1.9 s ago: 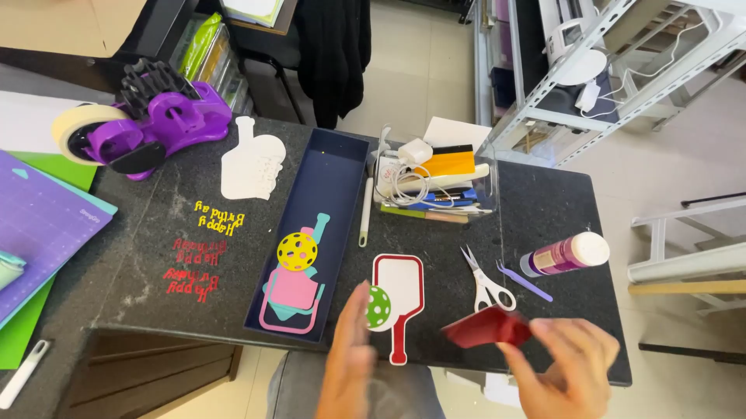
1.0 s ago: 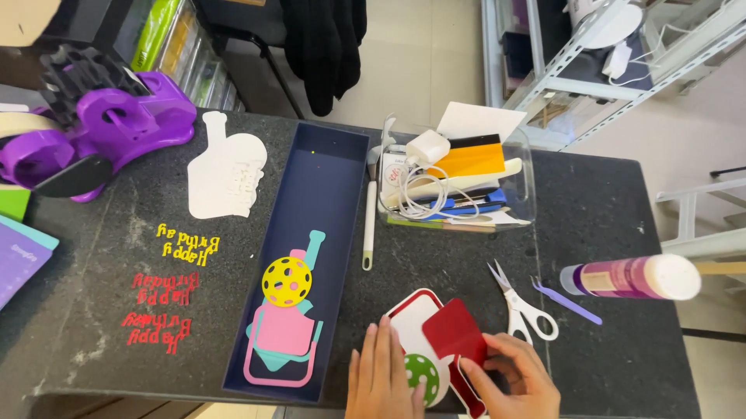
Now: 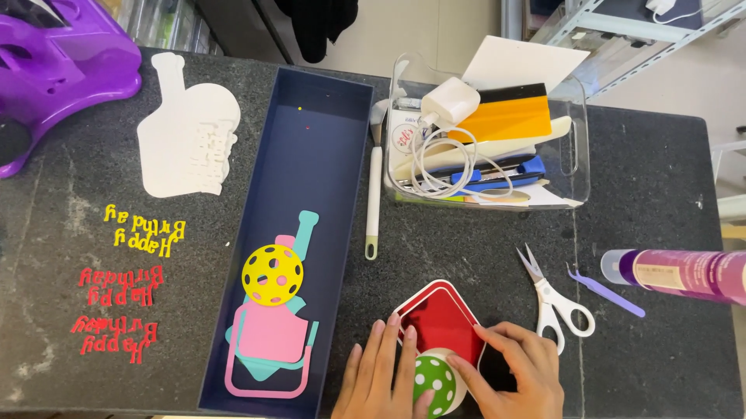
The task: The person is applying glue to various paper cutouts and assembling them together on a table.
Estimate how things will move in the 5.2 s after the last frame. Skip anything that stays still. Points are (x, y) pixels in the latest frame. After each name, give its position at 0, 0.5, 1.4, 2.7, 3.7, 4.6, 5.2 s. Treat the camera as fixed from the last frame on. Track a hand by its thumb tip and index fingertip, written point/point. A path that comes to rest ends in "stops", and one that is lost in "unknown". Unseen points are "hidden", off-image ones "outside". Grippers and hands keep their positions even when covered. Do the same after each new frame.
red foil paddle-face cutout: (443, 327) (442, 324) (429, 322) (453, 332) (463, 343) (471, 362) (455, 386)
white and red paddle base cutout: (441, 341) (440, 340) (432, 337) (450, 347) (459, 356) (465, 371) (456, 391)
left hand: (434, 385)/(412, 328) (432, 385)/(412, 328) (433, 383)/(410, 328) (443, 377)/(433, 310) (449, 382)/(439, 315) (453, 406)/(445, 335) outside
right hand: (453, 350)/(478, 326) (457, 352)/(480, 323) (448, 351)/(443, 308) (481, 377)/(470, 340) (487, 378)/(472, 342) (518, 385)/(491, 354) outside

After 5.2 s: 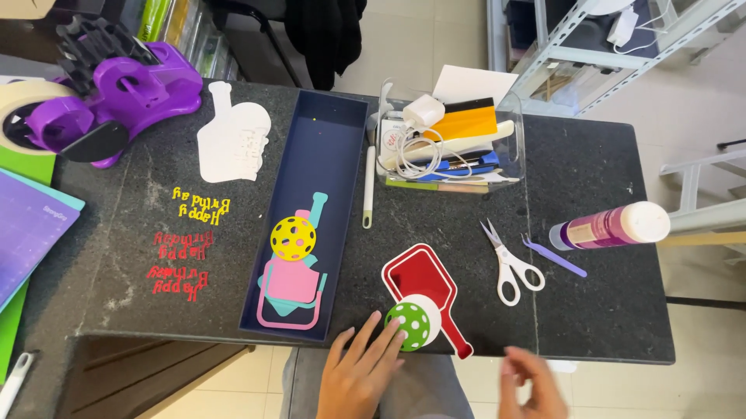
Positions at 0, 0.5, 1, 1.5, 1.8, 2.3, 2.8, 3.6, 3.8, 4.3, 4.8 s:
red foil paddle-face cutout: (418, 277) (418, 277) (418, 277) (418, 277) (418, 277) (418, 277) (418, 277) (418, 277) (418, 277) (418, 302) (390, 300)
white and red paddle base cutout: (422, 291) (422, 291) (422, 291) (422, 291) (422, 291) (422, 291) (422, 291) (422, 291) (422, 291) (422, 312) (399, 314)
green pickleball cutout: (407, 326) (436, 384) (453, 368) (535, 301) (572, 253) (577, 258) (587, 277) (412, 297) stops
purple tacky glue bottle: (611, 227) (611, 227) (611, 227) (610, 229) (630, 239) (647, 239) (648, 247) (634, 305) (622, 322) (579, 348) (475, 303)
left hand: (401, 352)/(402, 334) (411, 390)/(408, 374) (424, 403)/(439, 337) (530, 289)/(539, 271) (559, 245)/(554, 223) (566, 247)/(564, 225) (576, 262)/(573, 245) (435, 287)/(406, 234) (434, 337)/(393, 267) (408, 349)/(375, 377) (383, 353)/(392, 355)
right hand: (505, 363)/(507, 349) (496, 395)/(468, 353) (472, 406)/(472, 395) (571, 228)/(596, 206) (577, 234)/(590, 230) (602, 232)/(627, 234) (601, 230)/(620, 239) (609, 283)/(650, 293) (623, 297)/(620, 301) (551, 346)/(592, 339) (452, 321)/(472, 288)

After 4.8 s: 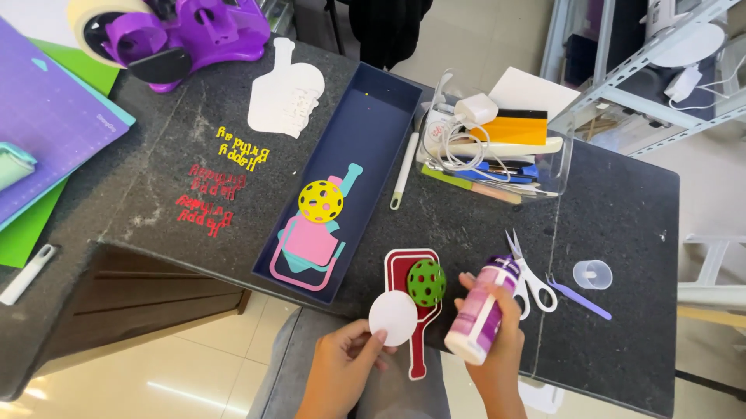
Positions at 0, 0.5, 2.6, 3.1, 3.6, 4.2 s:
red foil paddle-face cutout: (408, 277) (426, 252) outside outside (503, 414) outside
white and red paddle base cutout: (411, 296) (420, 271) outside outside outside outside
purple tacky glue bottle: (484, 308) (534, 292) outside outside outside outside
left hand: (383, 333)/(391, 338) (375, 329)/(381, 331) outside outside outside outside
right hand: (458, 320)/(488, 290) (496, 291)/(556, 284) outside outside/(633, 403) outside outside

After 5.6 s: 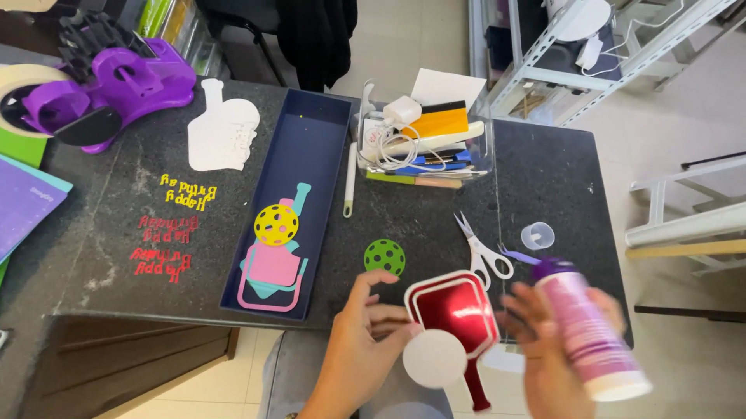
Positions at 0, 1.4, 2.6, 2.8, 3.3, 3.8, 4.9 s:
red foil paddle-face cutout: (452, 314) (486, 335) (485, 384) (479, 397) (470, 398) (467, 395) (481, 306)
white and red paddle base cutout: (453, 333) (481, 353) (479, 408) outside outside outside (474, 333)
purple tacky glue bottle: (586, 329) (569, 359) outside outside outside outside (613, 416)
left hand: (417, 330)/(396, 286) (453, 340)/(419, 265) (472, 399)/(478, 394) (475, 404)/(481, 394) (459, 385)/(465, 397) (456, 381)/(460, 396) (440, 385)/(441, 363)
right hand: (546, 327)/(587, 294) (506, 336)/(587, 339) (535, 388)/(630, 390) (532, 410)/(625, 406) (528, 408)/(616, 390) (523, 402)/(604, 374) (530, 385)/(602, 361)

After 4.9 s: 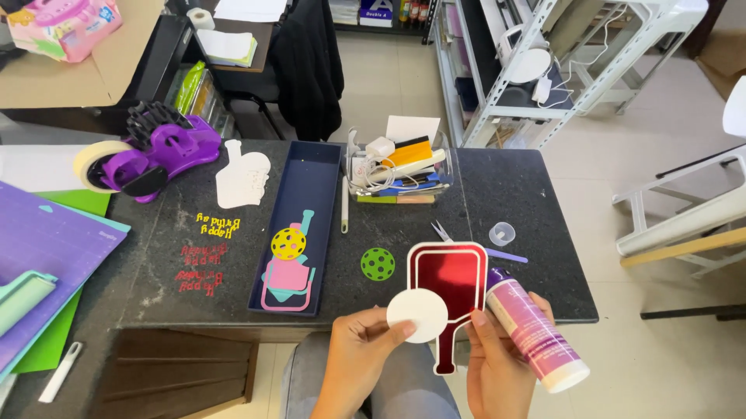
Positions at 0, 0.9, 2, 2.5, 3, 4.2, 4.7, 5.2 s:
red foil paddle-face cutout: (448, 280) (428, 244) (421, 258) stops
white and red paddle base cutout: (443, 299) (426, 263) (417, 270) (423, 273) stops
green pickleball cutout: (378, 264) (378, 264) (378, 264) (380, 262) (367, 341) outside outside outside
purple tacky glue bottle: (535, 329) (503, 349) hidden hidden (564, 368) (560, 415) (526, 397) (593, 384)
left hand: (413, 324)/(415, 314) (442, 326)/(431, 318) (430, 305)/(383, 272) (408, 297)/(388, 258) (362, 346)/(356, 332) (396, 383)/(443, 371) (415, 370)/(469, 393) (428, 391)/(456, 392)
right hand: (476, 316)/(527, 296) (443, 337)/(500, 312) unknown

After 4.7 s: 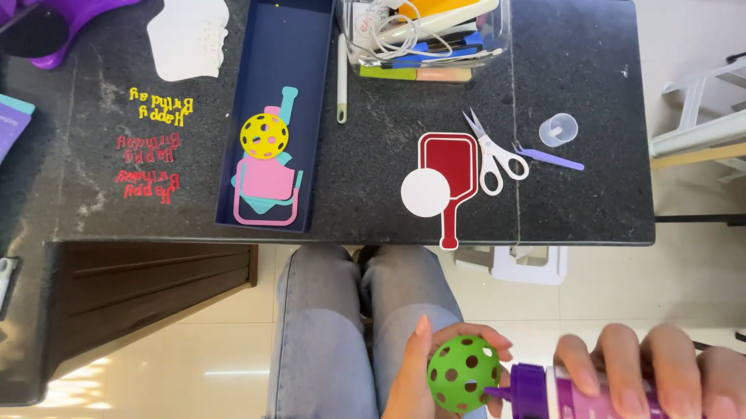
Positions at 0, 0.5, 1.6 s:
green pickleball cutout: (464, 374) (473, 386) outside
purple tacky glue bottle: (618, 398) (711, 371) hidden
left hand: (432, 313)/(503, 345) (458, 363)/(492, 356) outside
right hand: (744, 403)/outside outside unknown

